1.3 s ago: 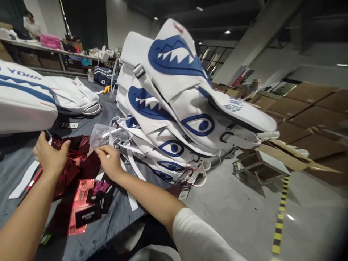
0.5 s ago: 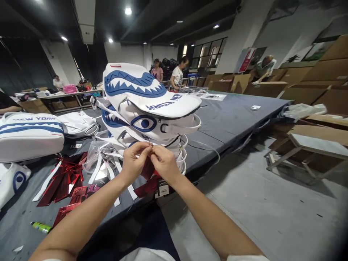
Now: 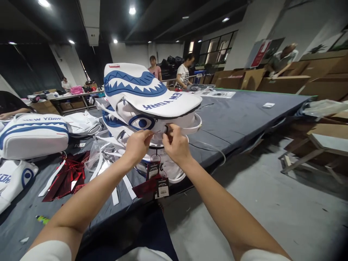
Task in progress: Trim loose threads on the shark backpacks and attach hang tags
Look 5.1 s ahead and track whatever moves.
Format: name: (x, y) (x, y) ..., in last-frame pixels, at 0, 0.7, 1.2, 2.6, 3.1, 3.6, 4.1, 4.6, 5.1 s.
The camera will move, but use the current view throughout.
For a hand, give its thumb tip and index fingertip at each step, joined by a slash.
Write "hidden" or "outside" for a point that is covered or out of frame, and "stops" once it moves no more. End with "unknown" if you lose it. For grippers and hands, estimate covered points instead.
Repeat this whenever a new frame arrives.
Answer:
red foil and black hang tag set: (152, 149) (164, 162) (149, 149) (153, 156) (160, 159) (154, 160) (151, 160) (156, 158) (159, 154)
left hand: (151, 135)/(155, 134) (159, 148)/(155, 137) (153, 139)/(155, 138) (153, 143)/(153, 144) (159, 147)/(160, 144) (155, 145)/(160, 143) (153, 145)/(156, 145) (154, 146)/(153, 146) (155, 145)/(152, 146)
right hand: (163, 134)/(165, 124) (182, 126)/(183, 129) (162, 137)/(161, 139) (159, 142)/(158, 147) (160, 145)/(159, 146) (156, 143)/(156, 143) (157, 142)/(158, 141) (159, 143)/(160, 144) (161, 142)/(162, 144)

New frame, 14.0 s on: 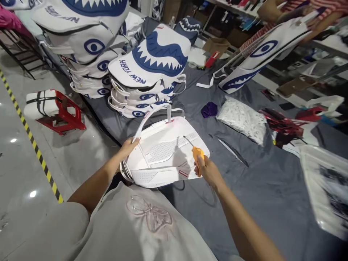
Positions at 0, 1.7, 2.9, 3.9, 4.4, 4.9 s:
white and blue shark backpack: (164, 154) (167, 145) (169, 148) (169, 147) (177, 153) (167, 150)
orange-handled thread trimming tool: (198, 157) (206, 203) (155, 187) (130, 198) (132, 225) (139, 200)
left hand: (141, 137)/(141, 139) (155, 170)/(160, 161) (142, 131)/(151, 147) (142, 160)/(146, 152) (161, 160)/(174, 157) (126, 177)/(136, 171)
right hand: (194, 156)/(192, 163) (194, 204)/(192, 212) (149, 190)/(154, 190) (127, 201)/(128, 202) (127, 221)/(134, 212) (136, 203)/(141, 197)

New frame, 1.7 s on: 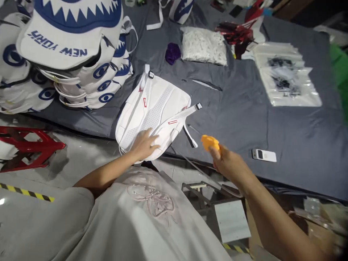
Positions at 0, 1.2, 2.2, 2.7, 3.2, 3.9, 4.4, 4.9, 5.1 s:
white and blue shark backpack: (154, 116) (157, 118) (157, 116) (166, 118) (157, 121) (166, 124) (169, 120) (166, 119) (164, 118)
orange-handled thread trimming tool: (210, 144) (164, 157) (150, 178) (164, 196) (158, 176) (174, 153) (184, 153) (193, 153) (176, 160)
left hand: (157, 144)/(156, 134) (123, 118)/(140, 127) (140, 144)/(139, 134) (157, 133)/(166, 124) (136, 168)/(141, 157) (175, 141)/(174, 140) (168, 113)/(167, 116) (164, 111)/(158, 117) (166, 112)/(160, 119)
right hand: (202, 151)/(203, 157) (161, 162)/(164, 159) (149, 183)/(151, 182) (159, 197)/(159, 186) (157, 180)/(158, 172) (173, 162)/(168, 165) unknown

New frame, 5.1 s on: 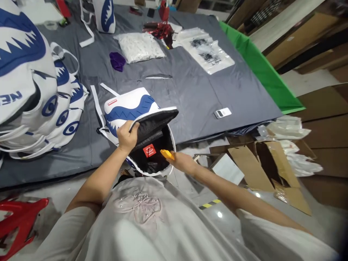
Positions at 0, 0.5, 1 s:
orange-handled thread trimming tool: (167, 155) (156, 148) (178, 160)
left hand: (138, 122)/(135, 129) (139, 129)/(135, 132) (138, 129)/(134, 133)
right hand: (167, 160)/(171, 159) (157, 151)/(159, 146) (179, 162)/(180, 162)

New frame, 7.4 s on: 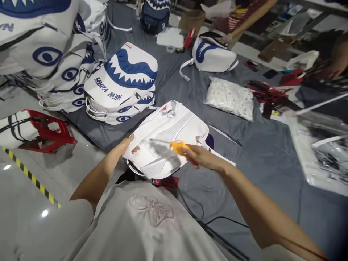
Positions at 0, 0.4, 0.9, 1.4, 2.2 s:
orange-handled thread trimming tool: (181, 149) (216, 147) (238, 164) (184, 201) (170, 182)
left hand: (134, 133)/(139, 144) (170, 171)/(174, 154) (167, 158)/(171, 149) unknown
right hand: (179, 147)/(182, 152) (221, 143)/(224, 148) (236, 167)/(233, 175) (186, 204)/(183, 203) (166, 184)/(169, 185)

